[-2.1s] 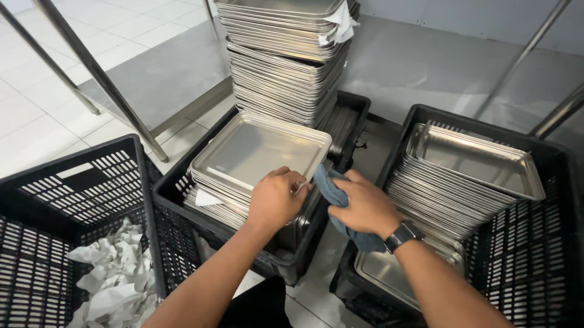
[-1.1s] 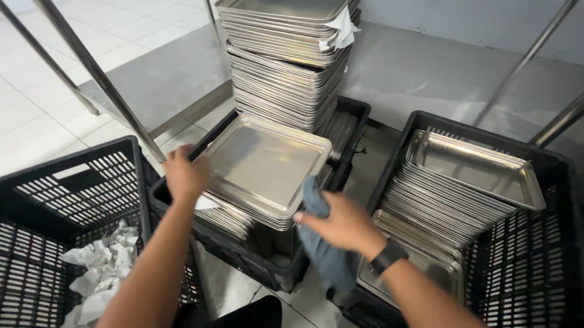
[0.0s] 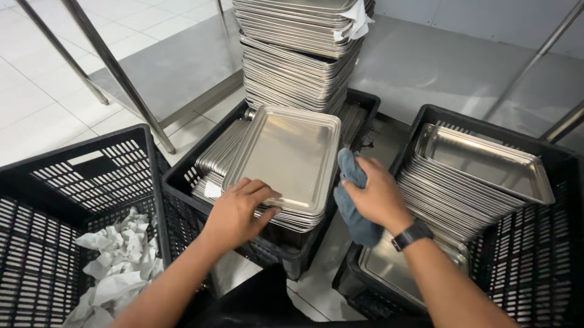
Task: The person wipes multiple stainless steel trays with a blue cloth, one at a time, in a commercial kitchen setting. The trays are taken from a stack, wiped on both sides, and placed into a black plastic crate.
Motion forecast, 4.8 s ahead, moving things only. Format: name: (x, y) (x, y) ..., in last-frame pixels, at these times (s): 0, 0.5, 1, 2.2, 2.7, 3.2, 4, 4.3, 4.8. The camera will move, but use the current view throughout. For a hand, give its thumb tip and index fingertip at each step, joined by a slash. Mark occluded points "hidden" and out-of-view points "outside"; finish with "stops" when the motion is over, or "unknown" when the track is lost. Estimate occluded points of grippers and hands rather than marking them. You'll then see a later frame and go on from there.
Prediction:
blue cloth: (354, 199) (323, 187) (290, 192) (403, 152) (259, 165) (266, 208) (360, 180) (297, 200) (377, 137)
bunch of nested steel trays: (285, 159) (286, 160) (288, 151) (288, 177) (291, 186) (293, 181) (291, 142) (320, 167) (319, 171)
left hand: (276, 211)/(277, 201) (239, 172)/(230, 165) (229, 165)/(217, 169) (224, 139)/(244, 147) (224, 149)/(248, 155) (240, 140)/(261, 150) (239, 122)/(254, 132) (268, 132)/(291, 153) (295, 139)/(302, 142)
right hand: (344, 182)/(352, 160) (323, 205)/(318, 174) (288, 221)/(294, 161) (386, 144)/(407, 128) (271, 185)/(273, 168) (278, 231)/(281, 219) (358, 213)/(355, 172) (303, 236)/(296, 188) (380, 171)/(392, 130)

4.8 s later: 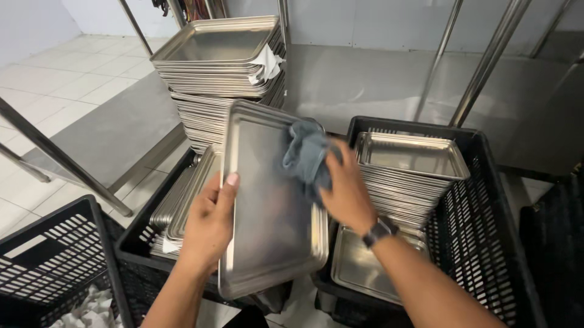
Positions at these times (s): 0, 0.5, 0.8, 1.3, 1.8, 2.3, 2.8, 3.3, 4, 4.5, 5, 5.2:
blue cloth: (308, 159) (426, 189) (477, 198) (462, 184) (424, 209) (281, 223) (274, 231) (277, 234) (289, 229) (284, 231) (320, 198) (280, 184)
bunch of nested steel trays: (272, 199) (334, 182) (398, 179) (402, 157) stops
bunch of nested steel trays: (206, 187) (206, 187) (206, 187) (206, 187) (206, 187) (206, 187) (206, 187) (206, 187) (226, 194) (220, 186) (226, 183) (245, 223)
left hand: (230, 177)/(241, 177) (286, 149)/(308, 155) (341, 159)/(335, 161) (331, 182)/(330, 178) (267, 185)/(268, 180) (263, 227)/(254, 217) (174, 215)/(172, 215) (186, 213)/(181, 208) (270, 201)/(264, 205) (254, 188)/(252, 188) (164, 184)/(176, 187) (197, 208)/(201, 211)
right hand: (318, 187)/(318, 150) (414, 183)/(422, 160) (475, 186)/(485, 174) (455, 182)/(484, 168) (417, 203)/(419, 182) (285, 227)/(274, 196) (274, 236)/(265, 202) (282, 243)/(267, 214) (305, 244)/(276, 203) (309, 240)/(272, 207) (321, 199)/(320, 168) (281, 207)/(278, 160)

